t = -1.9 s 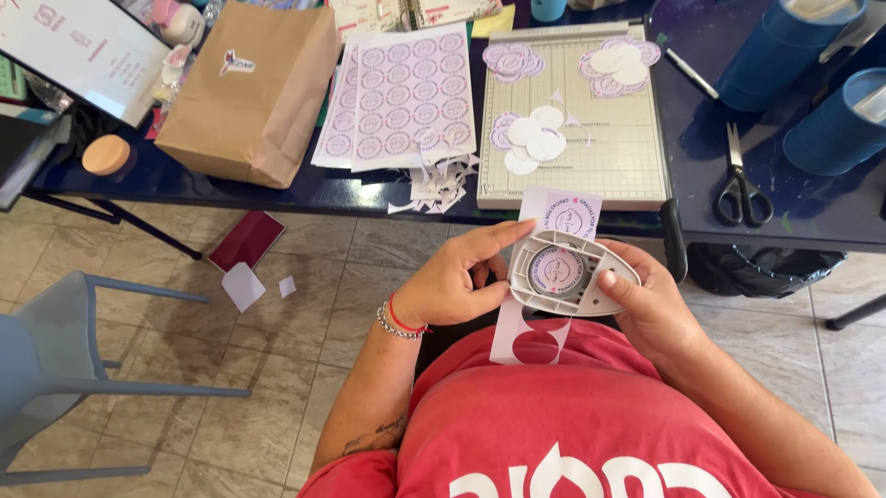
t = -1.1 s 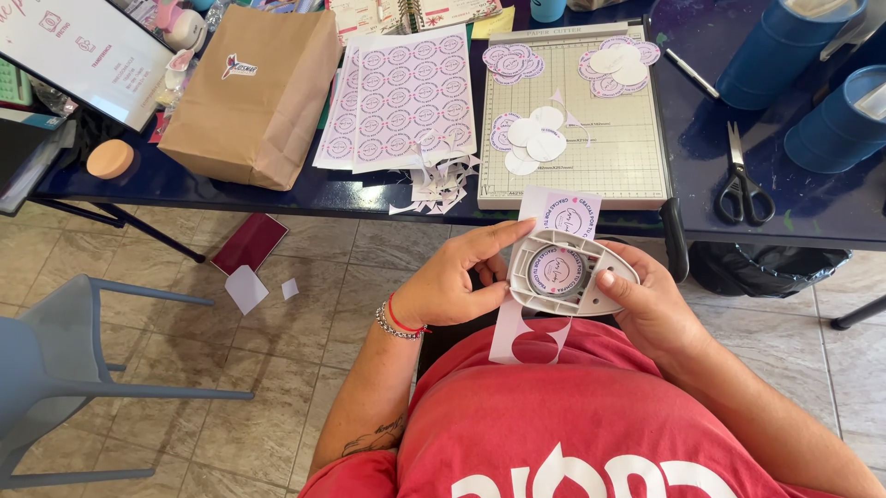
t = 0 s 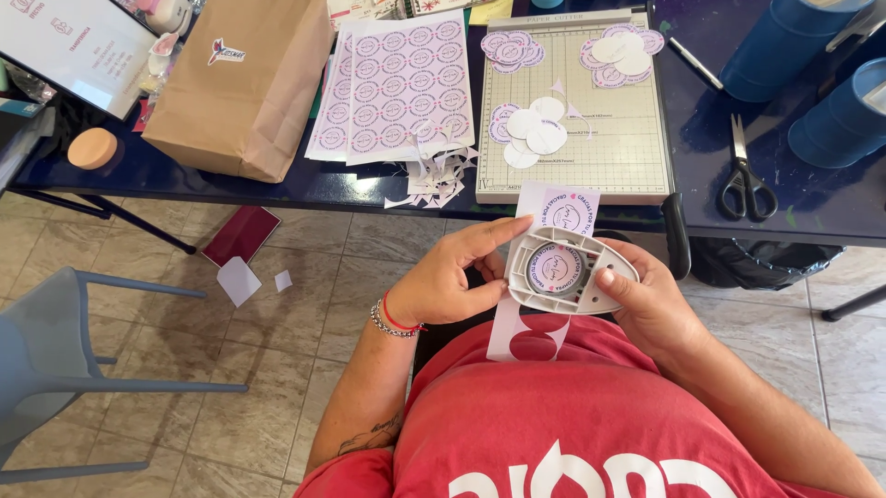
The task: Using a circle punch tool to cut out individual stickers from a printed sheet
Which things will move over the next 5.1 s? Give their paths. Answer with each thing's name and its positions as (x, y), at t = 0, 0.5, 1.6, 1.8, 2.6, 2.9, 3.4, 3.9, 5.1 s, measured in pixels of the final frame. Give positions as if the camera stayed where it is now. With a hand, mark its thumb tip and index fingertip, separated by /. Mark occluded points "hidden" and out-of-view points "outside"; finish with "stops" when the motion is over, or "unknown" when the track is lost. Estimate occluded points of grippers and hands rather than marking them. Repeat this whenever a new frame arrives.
white and pink circle punch: (569, 273) (569, 274) (567, 273) (567, 274) (565, 274) (569, 267) outside (605, 31) (561, 36)
sticker strip with round holes: (541, 281) (541, 280) (538, 278) (539, 281) (536, 280) (539, 275) hidden hidden (499, 48)
left hand: (504, 286)/(530, 220) (504, 285)/(530, 221) (504, 288)/(528, 223) (503, 289)/(529, 224) (502, 290)/(528, 227) (501, 281)/(521, 214) (588, 10)/outside (577, 84)/outside (506, 101)/(490, 37)
right hand: (594, 270)/(586, 236) (593, 273)/(585, 238) (591, 272)/(584, 239) (593, 273)/(585, 240) (588, 274)/(584, 245) (588, 265)/(589, 234) (634, 42)/outside (583, 63)/(611, 14) (572, 44)/(573, 28)

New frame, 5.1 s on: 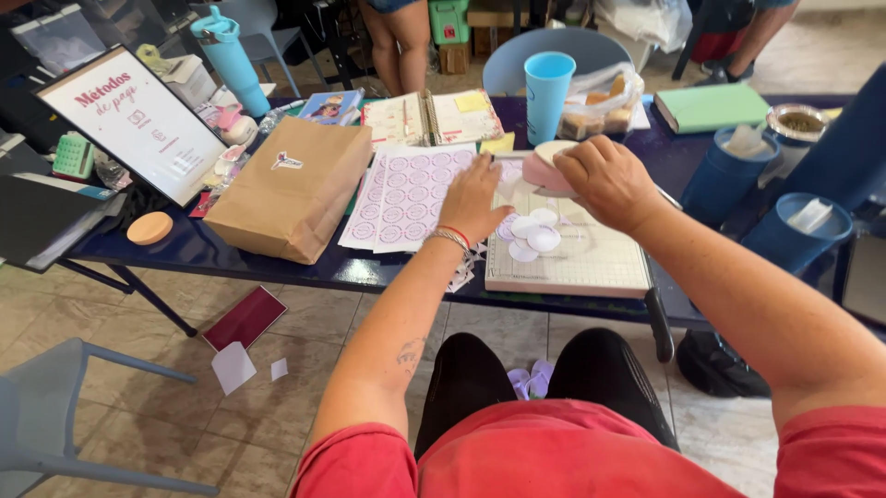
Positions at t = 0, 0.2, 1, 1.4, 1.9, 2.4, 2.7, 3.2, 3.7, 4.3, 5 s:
white and pink circle punch: (556, 167) (555, 170) (612, 181) (618, 287) (600, 309) (604, 315) (603, 318) (607, 324) (616, 315) stops
sticker strip with round holes: (509, 173) (510, 172) (568, 172) (618, 290) (548, 327) (542, 319) (526, 313) (518, 297) (516, 312) (546, 336) (547, 337)
left hand: (513, 212)/(501, 166) (506, 198)/(509, 180) (544, 176)/(528, 150) (556, 239)/(571, 220) (536, 274)/(539, 243) (536, 289)/(545, 257) (530, 282)/(541, 245) (511, 260)/(511, 235) (527, 272)/(529, 247) (557, 297)/(558, 278) (559, 303)/(564, 284)
right hand: (565, 173)/(565, 163) (564, 173)/(554, 152) (609, 218)/(652, 139) (652, 289)/(628, 260) (625, 306)/(626, 291) (626, 311)/(629, 295) (625, 314)/(628, 298) (630, 322)/(633, 299) (643, 317)/(649, 296) (639, 315)/(638, 301) (639, 313)/(637, 301)

